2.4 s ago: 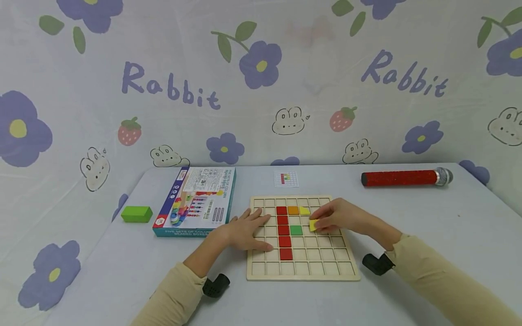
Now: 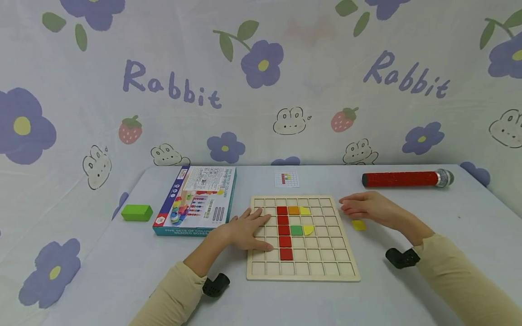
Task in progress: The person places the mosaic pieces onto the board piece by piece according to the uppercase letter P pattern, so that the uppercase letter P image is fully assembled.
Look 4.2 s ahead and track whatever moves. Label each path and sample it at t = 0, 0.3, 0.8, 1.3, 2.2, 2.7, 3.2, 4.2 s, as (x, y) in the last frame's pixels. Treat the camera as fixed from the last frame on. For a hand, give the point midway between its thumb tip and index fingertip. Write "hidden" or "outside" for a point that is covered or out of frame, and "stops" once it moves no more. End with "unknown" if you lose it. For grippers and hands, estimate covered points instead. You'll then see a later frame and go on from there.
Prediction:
yellow square mosaic piece: (359, 225) (359, 225) (360, 229) (360, 226) (360, 217) (344, 215) (325, 216) hidden
right hand: (339, 199) (343, 202) (347, 214) (349, 218) (354, 211) (340, 208) (323, 208) unknown

